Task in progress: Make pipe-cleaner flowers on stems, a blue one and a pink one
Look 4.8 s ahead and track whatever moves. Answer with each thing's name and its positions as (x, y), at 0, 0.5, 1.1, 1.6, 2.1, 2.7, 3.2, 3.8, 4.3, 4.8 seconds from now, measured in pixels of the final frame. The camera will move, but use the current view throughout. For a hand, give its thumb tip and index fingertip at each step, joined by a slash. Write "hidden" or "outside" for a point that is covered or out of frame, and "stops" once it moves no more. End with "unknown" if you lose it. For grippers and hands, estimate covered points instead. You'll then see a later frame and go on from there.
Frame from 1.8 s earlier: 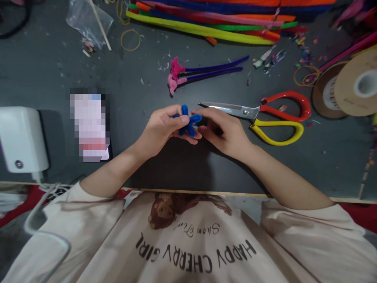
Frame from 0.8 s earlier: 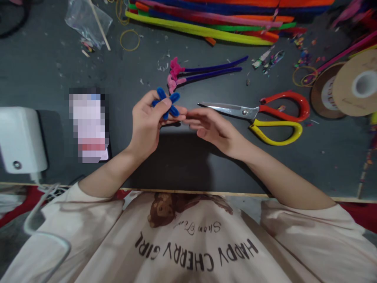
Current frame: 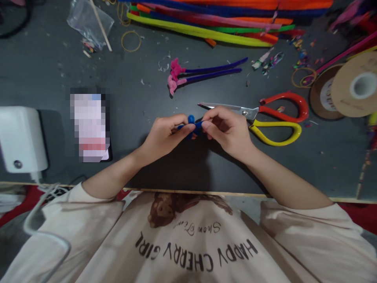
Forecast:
left hand: (199, 127)/(190, 136) (196, 116)/(189, 121) (196, 122)/(185, 138) (194, 124)/(183, 139) (201, 125)/(198, 118) (197, 128)/(191, 135) (199, 126)/(195, 124) (194, 128)/(191, 137) (192, 119)/(183, 134) (199, 126)/(194, 122)
right hand: (197, 125)/(203, 127) (201, 120)/(207, 125) (194, 128)/(202, 134) (197, 129)/(201, 137) (200, 123)/(198, 131) (201, 123)/(204, 131) (203, 119)/(207, 126) (196, 126)/(199, 126) (203, 124)/(200, 117) (207, 117)/(201, 120)

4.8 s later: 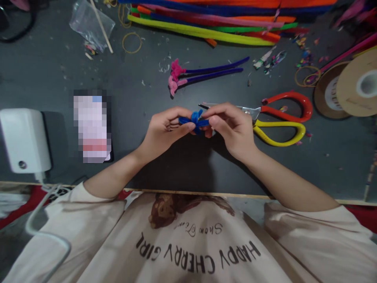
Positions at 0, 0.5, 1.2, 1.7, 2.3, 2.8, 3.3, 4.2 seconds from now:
blue pipe-cleaner flower: (196, 123) (201, 140) (196, 124) (199, 133) (190, 123) (195, 126) stops
left hand: (200, 126)/(195, 123) (206, 141)/(200, 140) (197, 129)/(198, 125) (204, 138)/(198, 133) (187, 128)/(193, 122) (195, 128)/(194, 129) (193, 129)/(190, 134) (193, 121)/(182, 137)
right hand: (208, 118)/(202, 120) (199, 131)/(189, 134) (205, 122)/(207, 123) (199, 125)/(188, 125) (199, 130)/(191, 120) (203, 121)/(201, 124) (200, 125)/(208, 132) (195, 128)/(202, 137)

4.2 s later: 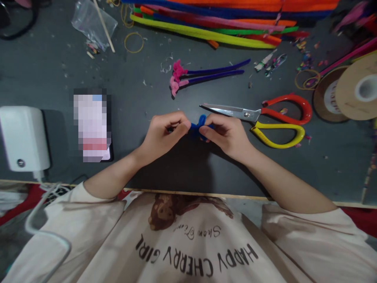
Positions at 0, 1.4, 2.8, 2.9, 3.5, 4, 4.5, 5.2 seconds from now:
blue pipe-cleaner flower: (198, 128) (193, 125) (193, 128) (193, 128) (193, 130) (194, 125) (194, 126) (178, 111)
left hand: (194, 122)/(182, 137) (200, 124)/(193, 131) (199, 126)/(192, 134) (197, 127)/(192, 135) (194, 132)/(191, 139) (196, 126)/(195, 128) (195, 127)/(193, 130) (188, 114)/(180, 106)
right hand: (196, 129)/(203, 137) (199, 127)/(205, 131) (194, 131)/(204, 136) (194, 130)/(204, 136) (197, 133)/(201, 137) (197, 127)/(206, 131) (195, 126)/(205, 134) (221, 120)/(216, 114)

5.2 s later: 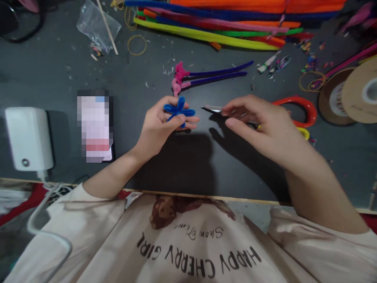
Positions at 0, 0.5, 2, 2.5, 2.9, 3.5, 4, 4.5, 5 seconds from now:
blue pipe-cleaner flower: (179, 112) (179, 114) (183, 120) (184, 121) (185, 123) stops
scissors with red and yellow handles: (262, 119) (259, 119) (260, 146) stops
left hand: (189, 116)/(182, 108) (193, 117)/(188, 114) (201, 125)/(195, 131) (202, 127)/(194, 133) (202, 128)/(195, 133) (205, 131)/(198, 136) stops
right hand: (222, 122)/(218, 116) (273, 130)/(260, 105) (252, 162)/(248, 144) (252, 162)/(245, 145) (252, 164)/(248, 145) (254, 165)/(248, 151) (253, 164)/(247, 150) (254, 164)/(248, 149) (256, 166)/(249, 150)

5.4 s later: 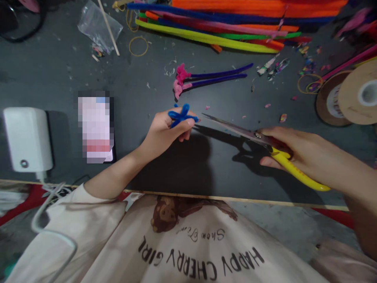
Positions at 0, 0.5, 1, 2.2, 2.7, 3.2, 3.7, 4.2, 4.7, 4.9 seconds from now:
blue pipe-cleaner flower: (183, 116) (182, 120) (184, 123) (185, 123) (185, 116) (186, 121) (187, 124) (188, 125) (183, 116) (183, 116)
scissors with red and yellow handles: (266, 141) (262, 149) (260, 149) (252, 148) (269, 142) (268, 149) (269, 150) (267, 148) (268, 130) (267, 130)
left hand: (200, 120)/(195, 125) (192, 116)/(196, 125) (196, 123)/(200, 130) (197, 114)/(202, 127) (200, 112)/(191, 124) (203, 126)/(195, 129) (203, 129)/(195, 133) (204, 131)/(196, 134) (193, 111)/(197, 117) (193, 113)/(196, 113)
right hand: (258, 160)/(254, 142) (253, 163)/(249, 148) (251, 163)/(247, 152) (246, 164)/(244, 148) (258, 163)/(257, 144) (256, 170)/(252, 148) (258, 169)/(252, 151) (260, 165)/(253, 150) (259, 143)/(268, 126) (259, 145)/(269, 128)

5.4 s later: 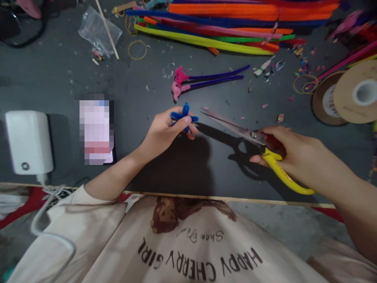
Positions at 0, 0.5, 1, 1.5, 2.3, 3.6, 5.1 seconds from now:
scissors with red and yellow handles: (261, 141) (258, 145) (256, 146) (258, 148) (261, 150) (252, 150) (260, 145)
left hand: (194, 116)/(189, 120) (196, 125)/(191, 125) (197, 127)/(192, 127) (198, 128)/(193, 130) (190, 117)/(193, 124) (194, 119)/(197, 132) (181, 102)/(195, 117)
right hand: (252, 161)/(255, 141) (248, 164)/(254, 146) (246, 164)/(251, 146) (249, 167)/(255, 151) (252, 165)/(254, 151) (245, 166)/(246, 150) (251, 165)/(258, 141)

